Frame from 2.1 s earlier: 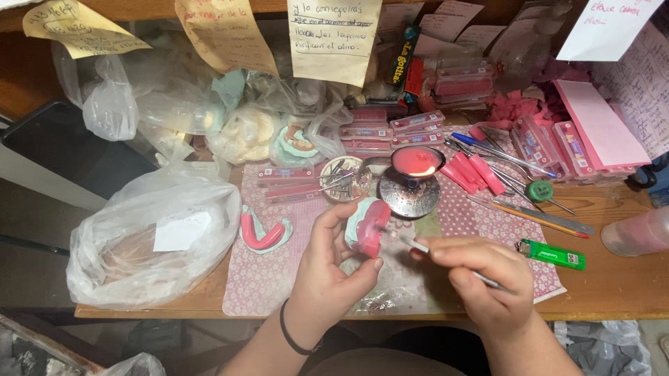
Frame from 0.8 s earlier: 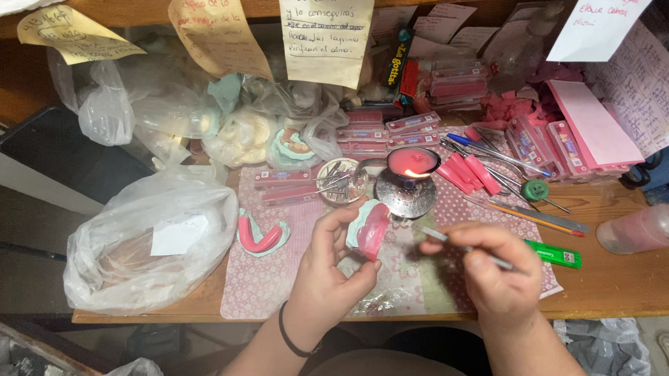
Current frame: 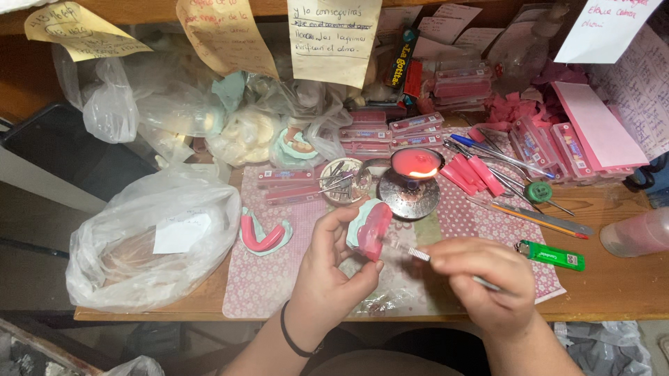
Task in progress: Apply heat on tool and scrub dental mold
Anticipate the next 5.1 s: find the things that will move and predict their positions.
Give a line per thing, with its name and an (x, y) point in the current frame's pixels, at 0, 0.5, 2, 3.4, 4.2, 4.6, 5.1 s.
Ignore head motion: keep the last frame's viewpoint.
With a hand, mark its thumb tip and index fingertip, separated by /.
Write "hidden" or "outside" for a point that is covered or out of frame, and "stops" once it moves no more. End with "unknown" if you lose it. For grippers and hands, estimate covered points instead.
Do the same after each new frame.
metal wax spatula tool: (443, 265) (445, 262) (483, 205) (442, 255) (477, 208) (453, 257) (449, 269)
left hand: (377, 266)/(358, 215) (379, 266)/(357, 214) (368, 263)/(344, 204) (382, 264)/(362, 203) (385, 264)/(361, 202) stops
right hand: (452, 277)/(434, 268) (455, 275)/(436, 264) (488, 205)/(479, 195) (453, 266)/(436, 252) (492, 213)/(477, 201) (466, 267)/(444, 257) (465, 282)/(439, 270)

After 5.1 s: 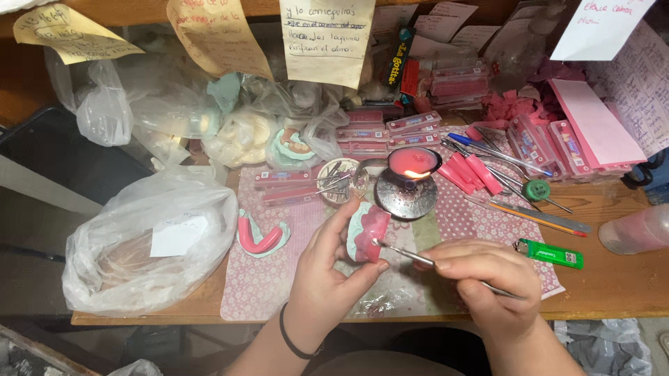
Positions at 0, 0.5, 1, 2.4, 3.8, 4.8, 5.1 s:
metal wax spatula tool: (447, 269) (445, 267) (446, 270) (454, 255) (448, 268) (480, 206) (476, 206)
right hand: (463, 283)/(438, 271) (463, 285)/(438, 269) (466, 290)/(437, 269) (467, 267)/(447, 253) (472, 287)/(445, 270) (486, 205)/(473, 195) (485, 205)/(472, 196)

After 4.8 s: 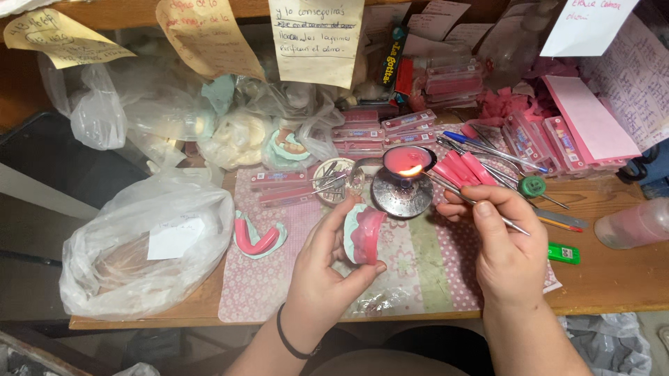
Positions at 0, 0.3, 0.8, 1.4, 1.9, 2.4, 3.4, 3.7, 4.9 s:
metal wax spatula tool: (474, 203) (470, 203) (451, 248) (442, 256) (451, 252) (446, 243) (480, 198) (475, 199) (440, 256)
right hand: (480, 202)/(467, 193) (479, 202)/(465, 194) (463, 261)/(442, 248) (452, 267)/(433, 257) (463, 264)/(443, 251) (461, 255)/(439, 240) (487, 204)/(477, 189) (483, 202)/(469, 191) (448, 268)/(426, 255)

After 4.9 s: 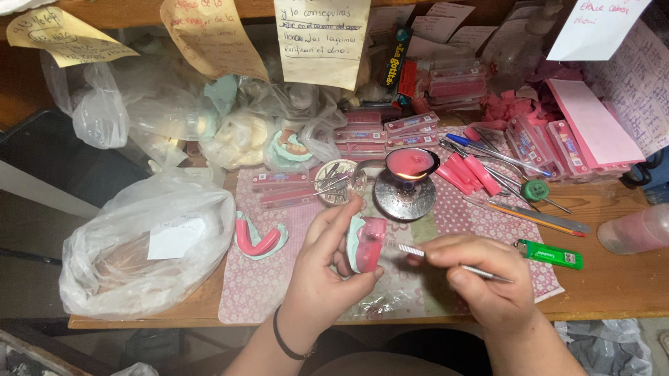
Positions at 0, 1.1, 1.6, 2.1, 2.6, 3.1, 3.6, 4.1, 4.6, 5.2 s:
metal wax spatula tool: (443, 259) (475, 201) (450, 251) (451, 250) (450, 260) (478, 205) (478, 234) (449, 256) (443, 266) (447, 260)
right hand: (451, 272)/(429, 258) (487, 202)/(470, 193) (462, 265)/(440, 251) (465, 264)/(444, 250) (469, 273)/(445, 262) (484, 205)/(470, 193) (489, 242)/(470, 225) (466, 270)/(441, 258) (461, 281)/(434, 267) (462, 279)/(435, 259)

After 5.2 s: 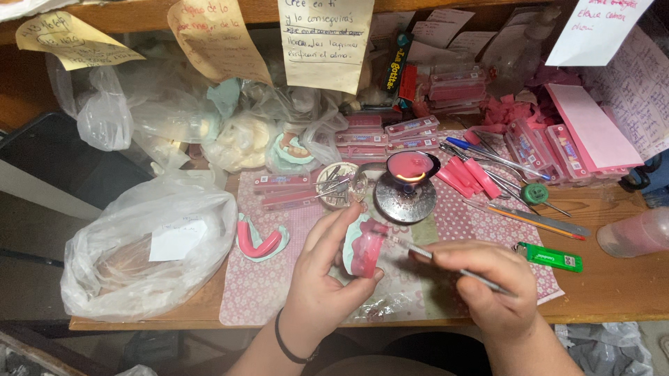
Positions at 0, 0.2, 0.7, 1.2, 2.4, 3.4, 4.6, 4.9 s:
metal wax spatula tool: (447, 262) (441, 269) (477, 210) (451, 264) (471, 220) (453, 254) (480, 205) (478, 203)
right hand: (462, 281)/(436, 261) (464, 289)/(439, 271) (482, 208)/(470, 199) (466, 276)/(446, 267) (470, 229)/(466, 213) (472, 270)/(454, 256) (486, 203)/(473, 194) (487, 204)/(472, 195)

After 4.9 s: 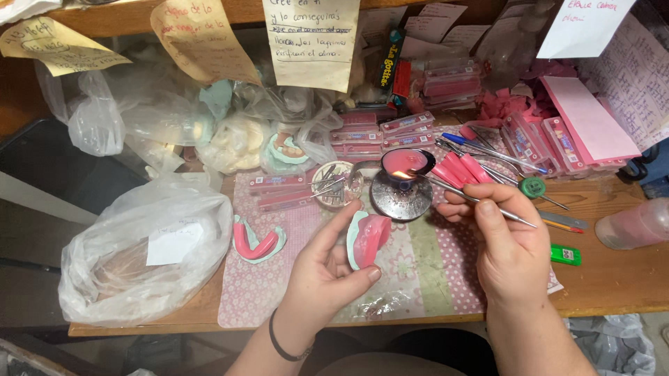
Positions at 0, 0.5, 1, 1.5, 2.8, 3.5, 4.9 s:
metal wax spatula tool: (474, 200) (450, 251) (441, 268) (454, 241) (439, 261) (449, 245) (444, 250)
right hand: (482, 200)/(467, 191) (459, 264)/(438, 252) (456, 279)/(434, 270) (458, 245)/(442, 231) (451, 270)/(431, 261) (461, 258)/(445, 246) (458, 262)/(437, 250)

